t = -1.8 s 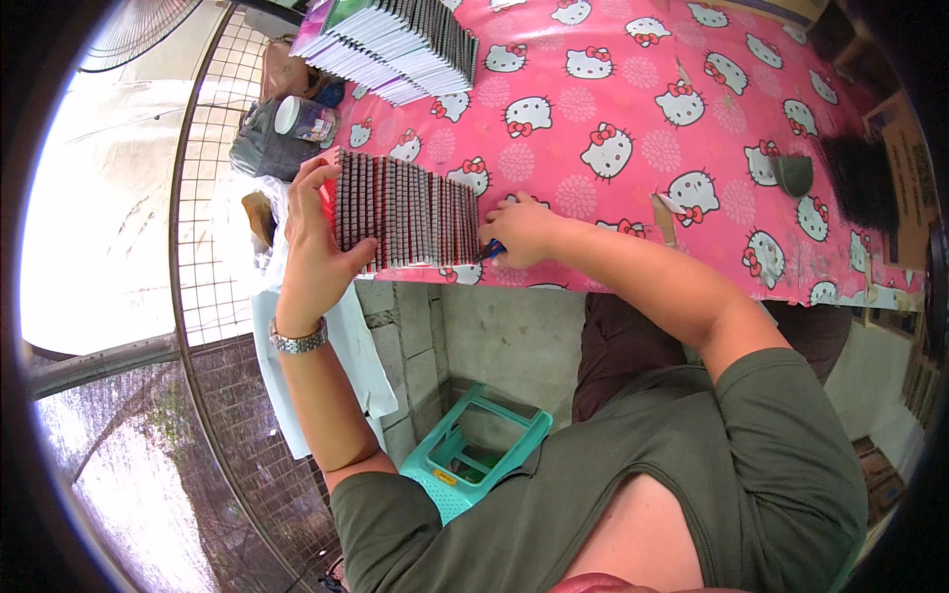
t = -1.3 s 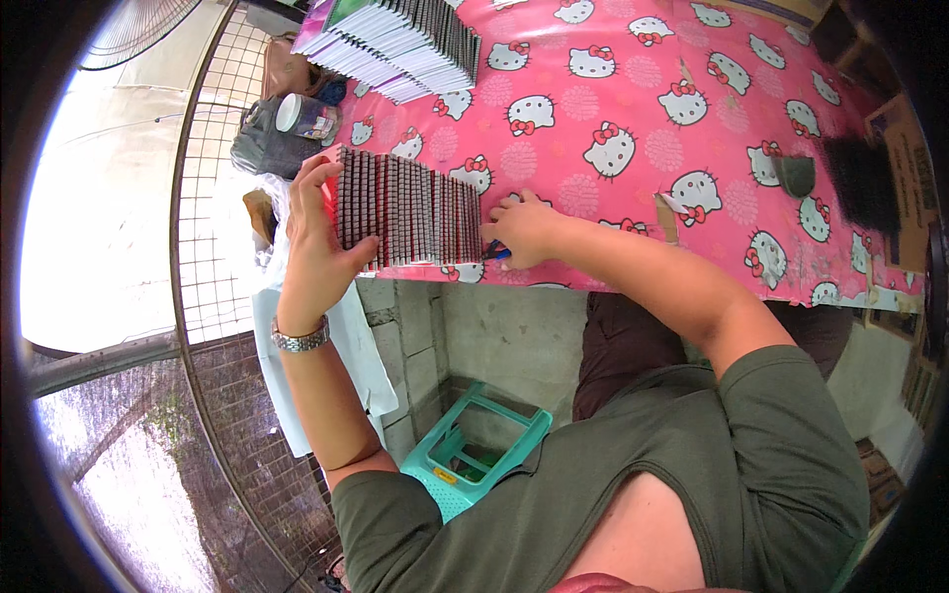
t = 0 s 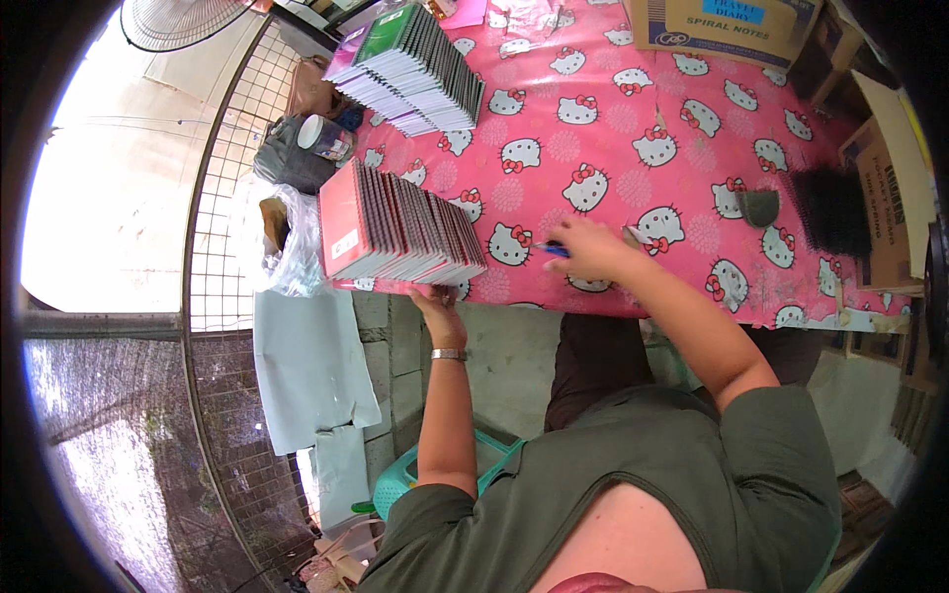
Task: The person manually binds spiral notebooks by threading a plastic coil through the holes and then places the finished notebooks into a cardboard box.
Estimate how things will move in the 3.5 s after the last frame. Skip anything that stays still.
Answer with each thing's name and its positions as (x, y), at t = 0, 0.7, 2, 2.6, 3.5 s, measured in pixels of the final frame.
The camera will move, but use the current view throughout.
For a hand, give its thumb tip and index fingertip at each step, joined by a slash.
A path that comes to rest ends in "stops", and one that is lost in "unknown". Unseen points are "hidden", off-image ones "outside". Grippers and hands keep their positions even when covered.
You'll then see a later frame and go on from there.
stack of red spiral notebooks: (394, 227) (442, 173) (430, 168) stops
blue-handled cutting pliers: (556, 249) (625, 212) (510, 178) (466, 184) (471, 193)
left hand: (406, 288)/(433, 268) (549, 144)/(526, 175) (388, 249)/(408, 236) (425, 224)/(420, 223) (421, 225)/(421, 223)
right hand: (551, 273)/(551, 242) (617, 223)/(614, 194) (513, 193)/(505, 162) (491, 186)/(473, 155) (504, 184)/(498, 171)

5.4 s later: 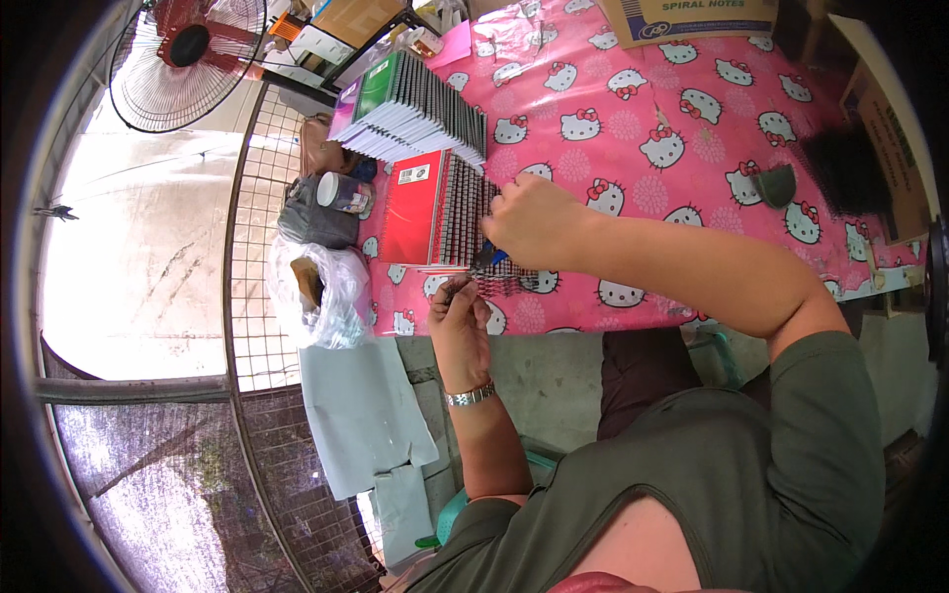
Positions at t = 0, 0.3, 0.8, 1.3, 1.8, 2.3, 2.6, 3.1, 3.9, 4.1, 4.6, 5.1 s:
blue-handled cutting pliers: (491, 254) (507, 245) (503, 261) (505, 258) (516, 255) (529, 253) (526, 257) (532, 253) (527, 266) stops
bunch of black coil offcuts: (454, 288) (458, 287) (464, 292) (467, 294) (471, 295) (483, 293) (480, 296) (480, 295) (492, 291) (491, 293) (498, 289) (501, 290)
left hand: (470, 284)/(465, 276) (466, 284)/(463, 277) (479, 282)/(466, 277) (486, 285)/(466, 280) (487, 286)/(469, 282) (496, 285)/(478, 281) (498, 284)/(480, 284) (498, 286)/(479, 282) (506, 287)/(491, 282) (506, 287)/(492, 283) (511, 284)/(496, 280) (517, 284)/(498, 280)
right hand: (518, 242)/(512, 228) (526, 229)/(522, 221) (524, 239)/(524, 232) (531, 245)/(532, 239) (537, 241)/(539, 235) (538, 237)/(539, 229) (545, 246)/(550, 241) (547, 241)/(552, 238) (547, 260)/(545, 249) (549, 254)/(545, 243) (546, 248)/(544, 240) (551, 255)/(554, 251)

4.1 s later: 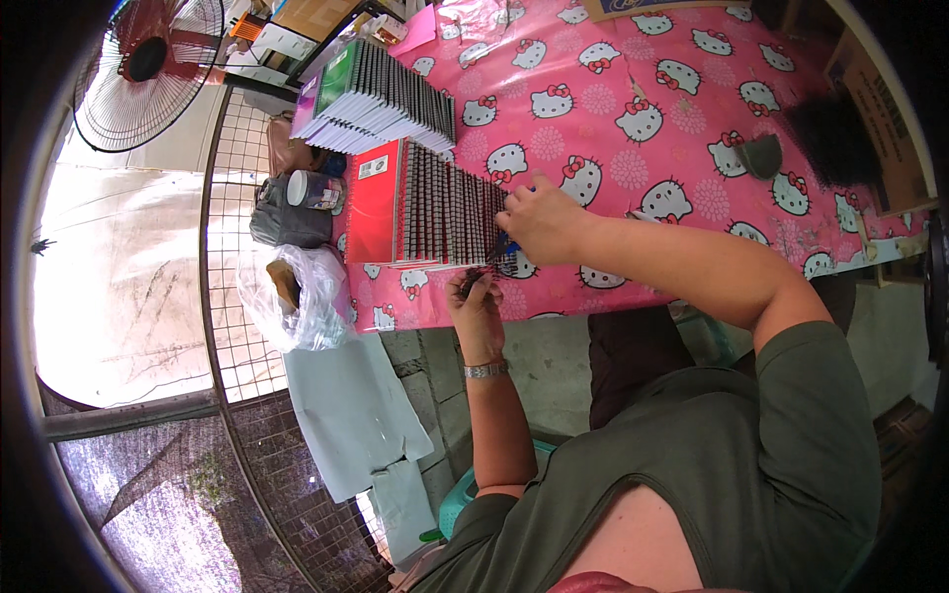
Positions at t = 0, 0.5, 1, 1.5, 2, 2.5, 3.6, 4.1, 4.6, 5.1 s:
blue-handled cutting pliers: (506, 248) (507, 249) (508, 253) (513, 253) (518, 246) (523, 243) (521, 245) (527, 242) (529, 245) (521, 248)
bunch of black coil offcuts: (469, 282) (475, 277) (479, 278) (480, 281) (486, 277) (489, 275) (496, 274) stops
left hand: (484, 275)/(468, 272) (489, 272)/(472, 268) (495, 271)/(474, 268) (498, 273)/(477, 268) (503, 272)/(479, 268) (504, 270)/(483, 266) (512, 268)/(487, 264) (507, 271)/(486, 266) (512, 270)/(489, 269) (517, 265)/(492, 267)
right hand: (525, 237)/(521, 227) (522, 231)/(520, 223) (528, 238)/(531, 234) (532, 239)/(537, 236) (531, 234)/(530, 227) (535, 226)/(537, 222) (543, 239)/(534, 223) (545, 233)/(547, 229) (541, 230)/(543, 227) (533, 233)/(537, 228)

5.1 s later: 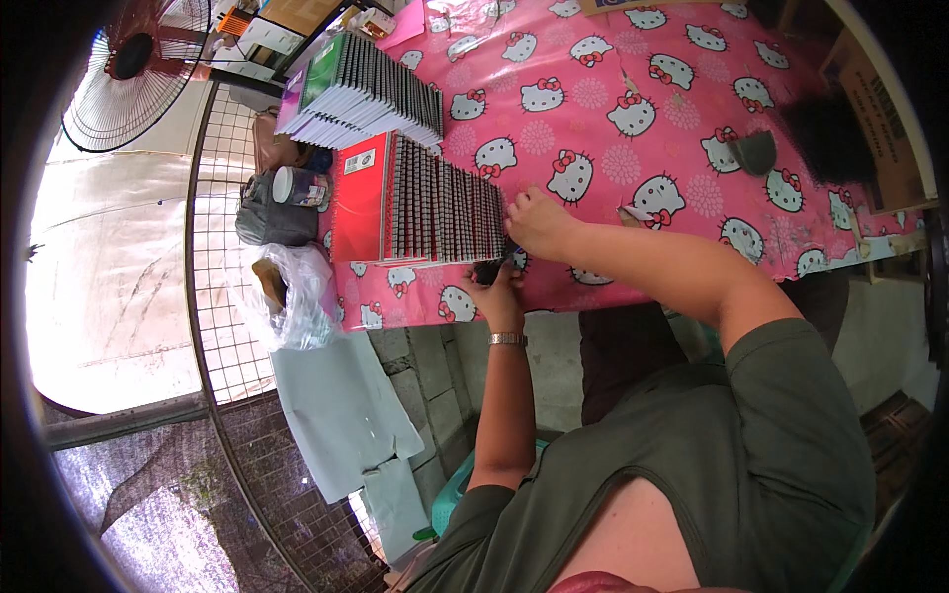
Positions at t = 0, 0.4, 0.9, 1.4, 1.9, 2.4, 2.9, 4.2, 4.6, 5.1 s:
blue-handled cutting pliers: (510, 245) (517, 240) (577, 223) (596, 229) (447, 246) (464, 244) (468, 262) (464, 248) (464, 251) (485, 241)
left hand: (506, 262)/(480, 264) (501, 265)/(478, 267) (488, 276)/(478, 278) (222, 290)/(230, 299) (371, 195)/(350, 176) (411, 212)/(387, 186) (408, 223)/(383, 186) (414, 232)/(380, 175) stops
right hand: (522, 230)/(526, 225) (526, 225)/(529, 220) (585, 230)/(578, 211) (606, 235)/(603, 213) (470, 265)/(446, 222) (452, 273)/(448, 245) (454, 275)/(455, 254) (470, 268)/(474, 244) (471, 273)/(475, 253) (479, 268)/(482, 246)

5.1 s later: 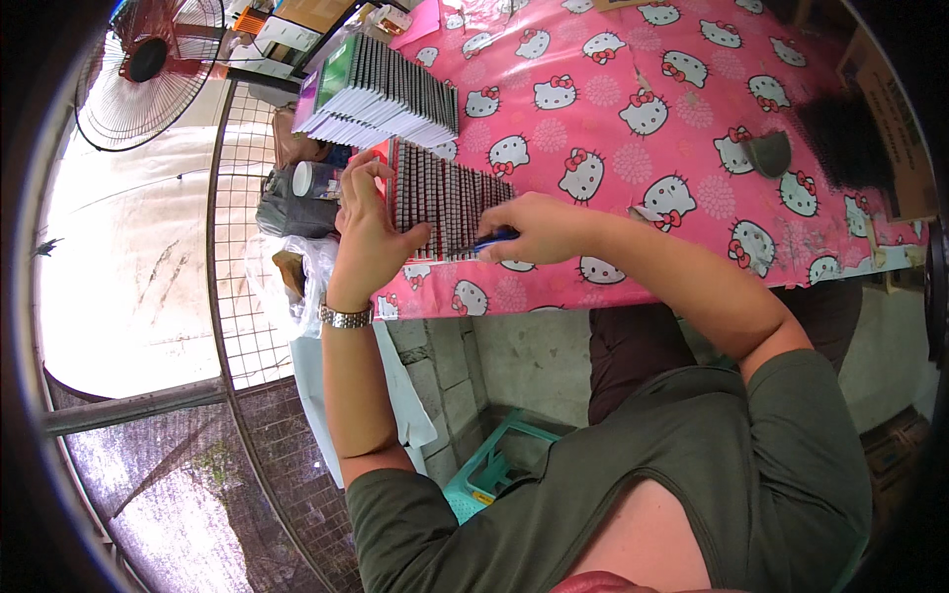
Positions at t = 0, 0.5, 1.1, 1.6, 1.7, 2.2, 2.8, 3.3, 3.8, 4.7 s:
stack of red spiral notebooks: (437, 200) (436, 200) (437, 201) (434, 201) (433, 201) (435, 205) (436, 206) (434, 208) (431, 208) (423, 215)
blue-handled cutting pliers: (494, 239) (492, 236) (496, 242) (503, 240) (502, 239) (509, 236) (510, 237) (510, 239) (509, 240) (512, 251)
left hand: (420, 227)/(386, 174) (421, 228)/(387, 172) (420, 228)/(386, 174) (420, 227)/(387, 172) (420, 226)/(387, 171) (418, 229)/(385, 173) (411, 227)/(383, 170) (408, 228)/(381, 168) (409, 230)/(380, 171) (391, 240)/(358, 174)
right hand: (487, 265)/(491, 243) (492, 265)/(488, 236) (491, 262)/(493, 242) (499, 254)/(498, 234) (501, 252)/(501, 232) (507, 260)/(507, 243) (509, 258)/(508, 234) (518, 259)/(507, 234) (515, 261)/(509, 243) (520, 271)/(509, 245)

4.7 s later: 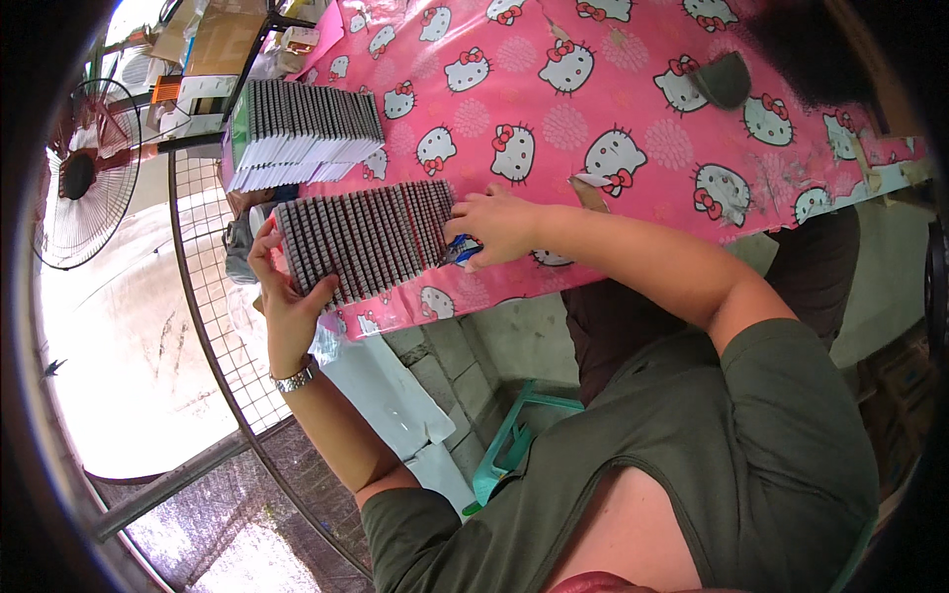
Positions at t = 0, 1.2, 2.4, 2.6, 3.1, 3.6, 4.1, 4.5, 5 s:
blue-handled cutting pliers: (461, 249) (465, 252) (472, 244) stops
left hand: (330, 280)/(279, 230) (327, 282)/(284, 231) (337, 258)/(280, 209) stops
right hand: (473, 268)/(457, 243) (476, 268)/(458, 244) (485, 262)/(470, 239) (487, 257)/(474, 237) (497, 254)/(472, 229) (483, 250)/(472, 230) (492, 250)/(477, 228) stops

